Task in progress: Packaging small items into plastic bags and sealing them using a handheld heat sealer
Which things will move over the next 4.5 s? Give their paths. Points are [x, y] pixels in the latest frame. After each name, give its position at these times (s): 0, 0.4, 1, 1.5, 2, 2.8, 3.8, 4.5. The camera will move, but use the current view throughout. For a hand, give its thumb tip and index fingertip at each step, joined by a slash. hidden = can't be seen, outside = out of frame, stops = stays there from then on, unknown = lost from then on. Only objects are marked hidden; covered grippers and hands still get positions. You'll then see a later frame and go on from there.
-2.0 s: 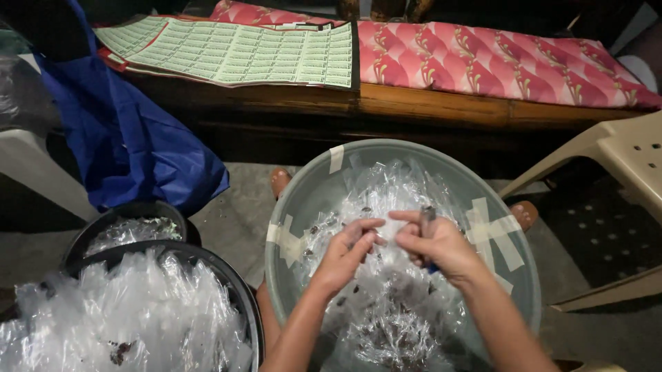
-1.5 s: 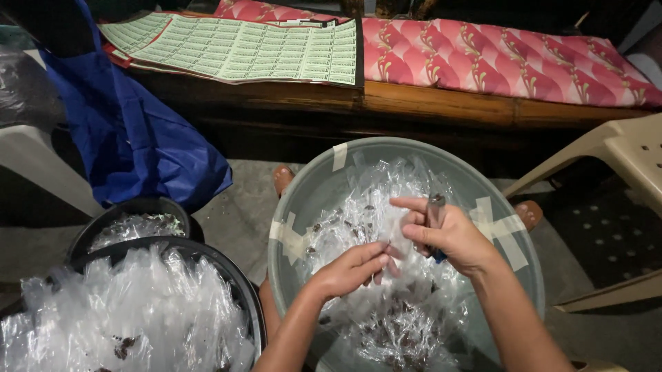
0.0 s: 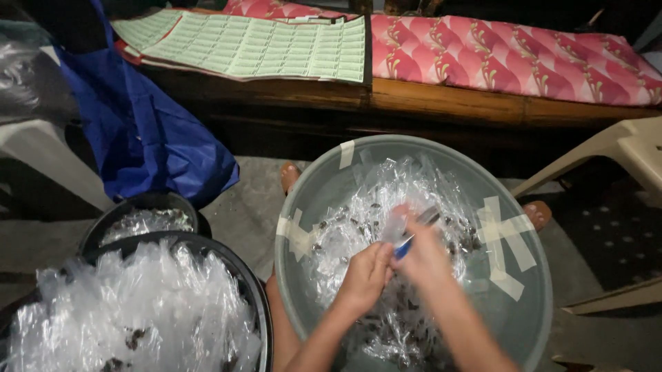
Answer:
small metal stapler with blue end: [417, 231] [404, 226] [441, 240] [437, 257] [380, 224] [451, 226] [459, 214] [497, 216]
bunch of clear plastic packets: [392, 234] [386, 252] [71, 349] hidden hidden hidden hidden hidden
bunch of clear plastic packets: hidden hidden hidden hidden hidden [422, 246] [414, 231] [444, 262]
left hand: [382, 251]/[387, 265] [384, 265]/[389, 281] [102, 337]/[78, 334] [96, 343]/[47, 351] [366, 261]/[349, 254] [369, 205]/[378, 204] [386, 216]/[394, 215] [432, 296]/[427, 308]
right hand: [403, 218]/[401, 204] [395, 205]/[389, 230] [437, 214]/[432, 226] [421, 244]/[421, 250] [361, 230]/[379, 224] [427, 218]/[428, 216] [426, 210]/[424, 194] [466, 221]/[467, 223]

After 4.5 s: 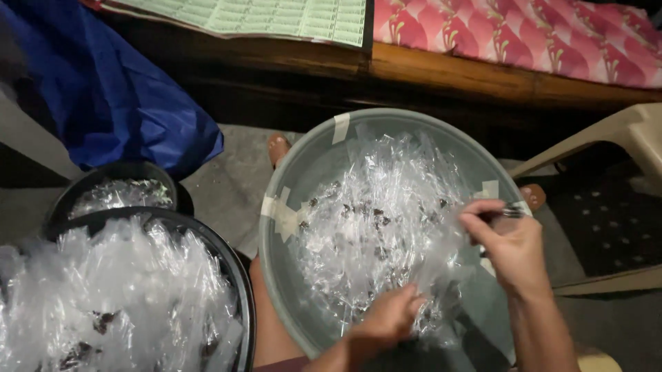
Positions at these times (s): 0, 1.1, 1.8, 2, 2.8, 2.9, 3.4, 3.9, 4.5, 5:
small metal stapler with blue end: [501, 219] [495, 233] [465, 219] [461, 216] [429, 214] [444, 211] [391, 248] [374, 254] [406, 255] [451, 247]
bunch of clear plastic packets: [439, 263] [441, 247] [410, 236] [408, 237] [399, 266] [390, 268] [68, 330] hidden hidden hidden
bunch of clear plastic packets: hidden hidden hidden hidden hidden hidden hidden hidden [377, 264] [409, 252]
left hand: [422, 297]/[417, 309] [366, 200]/[366, 194] [403, 233]/[410, 202] [412, 238]/[420, 253] [389, 284]/[391, 298] [357, 305]/[362, 312] [85, 343]/[59, 336] [236, 260]/[229, 233] [331, 200]/[333, 198] [370, 155]/[371, 155]
right hand: [466, 222]/[466, 225] [466, 229]/[465, 225] [426, 221]/[429, 216] [424, 218]/[425, 213] [424, 187]/[420, 210] [440, 184]/[433, 209] [381, 251]/[384, 243] [365, 260]/[368, 251] [390, 253]/[387, 256] [430, 244]/[427, 238]

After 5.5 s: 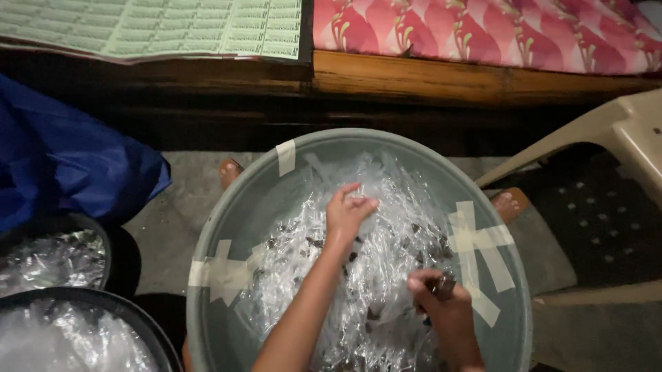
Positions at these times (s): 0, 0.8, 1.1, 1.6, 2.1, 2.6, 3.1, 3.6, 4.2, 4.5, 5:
small metal stapler with blue end: [440, 290] [466, 317] [462, 323] [462, 336] [466, 323] [472, 330] [479, 339] [471, 365] [442, 360] [451, 360] [482, 357]
bunch of clear plastic packets: [395, 302] [402, 336] [396, 357] [389, 361] [390, 362] [377, 347] [378, 367] outside outside outside outside
left hand: [372, 203]/[358, 183] [409, 338]/[396, 285] [391, 354]/[384, 304] [377, 355]/[368, 319] [355, 358]/[373, 339] [305, 326]/[327, 307] [320, 343]/[332, 345] [350, 343]/[347, 343] [367, 371]/[347, 308] outside/[365, 339] outside
right hand: [415, 287]/[409, 288] [423, 312]/[420, 300] [418, 315]/[418, 309] [411, 325]/[406, 284] [413, 314]/[418, 301] [407, 331]/[417, 315] [415, 350]/[427, 329] [408, 360]/[419, 342] [390, 366]/[391, 315] [394, 365]/[394, 330] [432, 356]/[435, 341]

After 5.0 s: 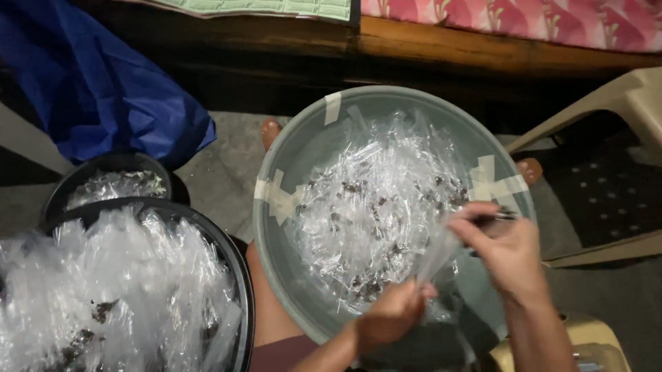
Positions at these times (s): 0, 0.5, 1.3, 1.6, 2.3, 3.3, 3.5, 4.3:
small metal stapler with blue end: [492, 223] [501, 233] [451, 223] [454, 215] [448, 215] [443, 216] [411, 222] [426, 216]
bunch of clear plastic packets: [437, 256] [434, 242] [407, 237] [404, 238] [403, 247] [126, 303] hidden hidden
left hand: [418, 294]/[429, 292] [349, 245]/[326, 242] [388, 214]/[393, 205] [387, 226]/[400, 215] [401, 240]/[409, 259] [215, 253]/[210, 248] [40, 312]/[18, 312] [311, 186]/[307, 169]
right hand: [456, 227]/[458, 218] [461, 234]/[465, 230] [418, 235]/[418, 215] [419, 220]/[421, 214] [411, 216]/[414, 210] [431, 194]/[429, 210] [396, 222]/[400, 223] [408, 220]/[412, 218]

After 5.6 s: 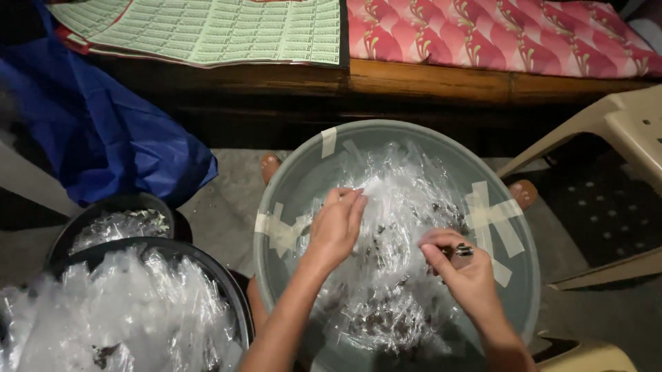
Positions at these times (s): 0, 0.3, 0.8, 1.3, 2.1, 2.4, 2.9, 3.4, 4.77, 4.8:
small metal stapler with blue end: [455, 253] [452, 252] [459, 246] [465, 250] [504, 249] [506, 250] [478, 241] [472, 238] [536, 232] [540, 232]
bunch of clear plastic packets: [401, 269] [394, 256] [410, 266] [421, 282] [444, 257] [444, 259] [429, 256] [425, 256] [458, 230] [457, 230]
left hand: [361, 200]/[362, 193] [367, 213]/[376, 202] [388, 234]/[412, 251] [419, 315]/[415, 337] [346, 238]/[349, 235] [365, 262]/[366, 264] [399, 213]/[389, 194] [421, 252]/[416, 206] [408, 262]/[419, 255] [409, 258]/[416, 257]
right hand: [427, 253]/[424, 247] [417, 255]/[415, 247] [424, 246]/[424, 220] [435, 245]/[436, 239] [469, 247]/[475, 240] [469, 248]/[475, 241] [448, 247]/[447, 236] [433, 236]/[437, 231] [491, 228]/[493, 222] [496, 228]/[496, 222]

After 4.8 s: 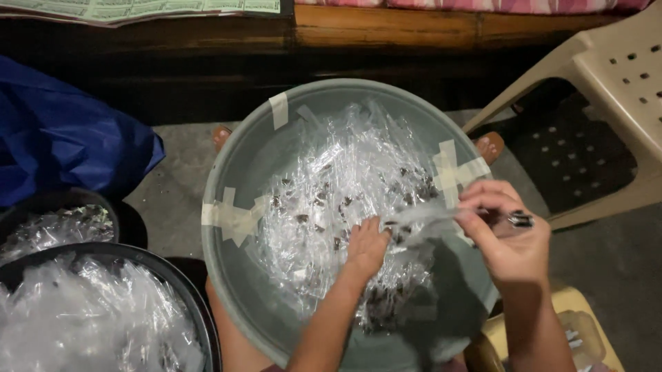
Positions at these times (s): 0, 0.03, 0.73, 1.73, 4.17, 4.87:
small metal stapler with blue end: [511, 220] [515, 220] [441, 228] [440, 225] hidden hidden
bunch of clear plastic packets: [422, 220] [422, 219] [381, 260] [375, 258] hidden hidden
left hand: [374, 243]/[385, 234] [374, 238]/[382, 236] [350, 211]/[375, 220] [348, 267]/[371, 234] outside [58, 316]/[14, 312]
right hand: [460, 216]/[462, 209] [465, 215]/[466, 209] [399, 237]/[400, 196] [402, 234]/[393, 216] unknown

